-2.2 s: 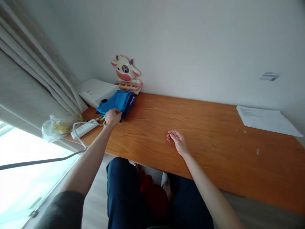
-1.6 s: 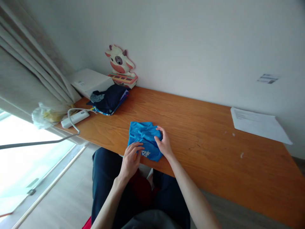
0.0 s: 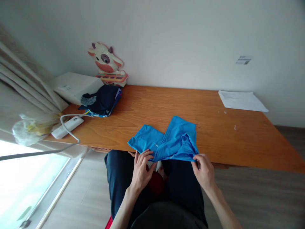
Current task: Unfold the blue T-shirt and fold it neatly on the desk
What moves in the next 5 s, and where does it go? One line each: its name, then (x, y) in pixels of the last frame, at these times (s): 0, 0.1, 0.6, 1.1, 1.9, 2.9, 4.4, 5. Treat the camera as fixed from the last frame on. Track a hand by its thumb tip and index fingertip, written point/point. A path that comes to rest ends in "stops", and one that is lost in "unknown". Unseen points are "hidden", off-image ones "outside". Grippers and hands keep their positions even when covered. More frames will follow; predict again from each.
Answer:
blue T-shirt: (168, 142) (168, 142) (176, 158) (168, 191) (145, 187) (172, 174) (170, 178) (169, 169)
left hand: (154, 162)/(154, 157) (155, 163)/(156, 156) (189, 182)/(194, 166) (173, 207)/(170, 199) (106, 203)/(110, 195) (112, 180)/(108, 181) (113, 170)/(116, 170) (135, 167)/(134, 166)
right hand: (193, 160)/(192, 158) (191, 160)/(192, 156) (201, 170)/(199, 168) (184, 189)/(174, 179) (172, 180)/(167, 172) (233, 159)/(227, 157) (216, 183)/(211, 172) (205, 157)/(200, 154)

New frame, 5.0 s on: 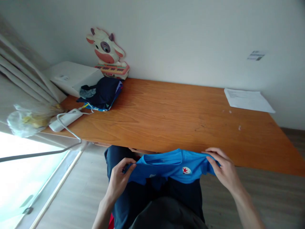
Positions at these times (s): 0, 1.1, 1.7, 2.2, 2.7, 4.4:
blue T-shirt: (172, 168) (190, 167) (191, 169) (178, 149) (177, 144) (175, 144)
left hand: (136, 165)/(135, 164) (158, 171)/(156, 168) (152, 163)/(150, 164) (160, 103)/(161, 91) (150, 127)/(150, 120) (134, 116)/(132, 116)
right hand: (209, 157)/(204, 154) (224, 159)/(221, 156) (228, 168)/(223, 165) (241, 106)/(244, 94) (211, 134)/(215, 127) (231, 127)/(230, 128)

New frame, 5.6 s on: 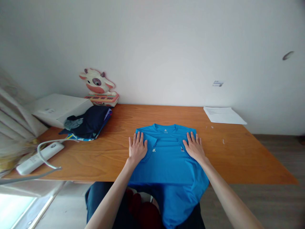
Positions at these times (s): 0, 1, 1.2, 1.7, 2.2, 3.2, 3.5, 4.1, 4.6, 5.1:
blue T-shirt: (168, 169) (167, 168) (167, 168) (167, 168) (167, 167) (164, 166) (163, 167) (160, 176) (162, 177) (165, 186)
left hand: (146, 141)/(143, 133) (142, 137)/(136, 130) (148, 138)/(144, 130) (147, 136)/(140, 129) (148, 137)/(146, 130) (133, 195)/(127, 187) unknown
right hand: (185, 141)/(189, 133) (183, 137)/(189, 129) (181, 139)/(183, 131) (181, 139)/(184, 132) (181, 139)/(184, 131) (208, 201)/(207, 193) (191, 198)/(193, 200) (206, 198)/(204, 190) (203, 215)/(206, 216) outside/(201, 226)

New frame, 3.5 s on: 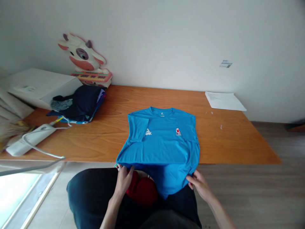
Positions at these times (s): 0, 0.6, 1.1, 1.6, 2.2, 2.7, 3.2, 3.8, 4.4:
blue T-shirt: (161, 149) (158, 157) (159, 158) (162, 165) (160, 169) (161, 153) (161, 146) (162, 142) (161, 140)
right hand: (186, 175)/(187, 176) (200, 176)/(198, 169) (195, 188)/(197, 189) (199, 209)/(192, 196) (207, 188)/(205, 185) (224, 179)/(221, 177) (216, 171)/(215, 164) (205, 148)/(205, 149) (209, 147)/(208, 149)

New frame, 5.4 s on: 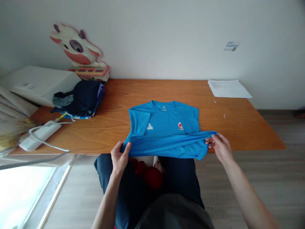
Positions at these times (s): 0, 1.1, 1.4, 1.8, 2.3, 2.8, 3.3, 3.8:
blue T-shirt: (165, 131) (166, 160) (166, 168) (167, 158) (168, 147) (169, 134) (167, 133) (166, 132)
left hand: (130, 143)/(129, 144) (107, 195)/(109, 193) (99, 220)/(101, 218) unknown
right hand: (212, 135)/(211, 136) (251, 182)/(248, 181) (262, 211)/(258, 210) unknown

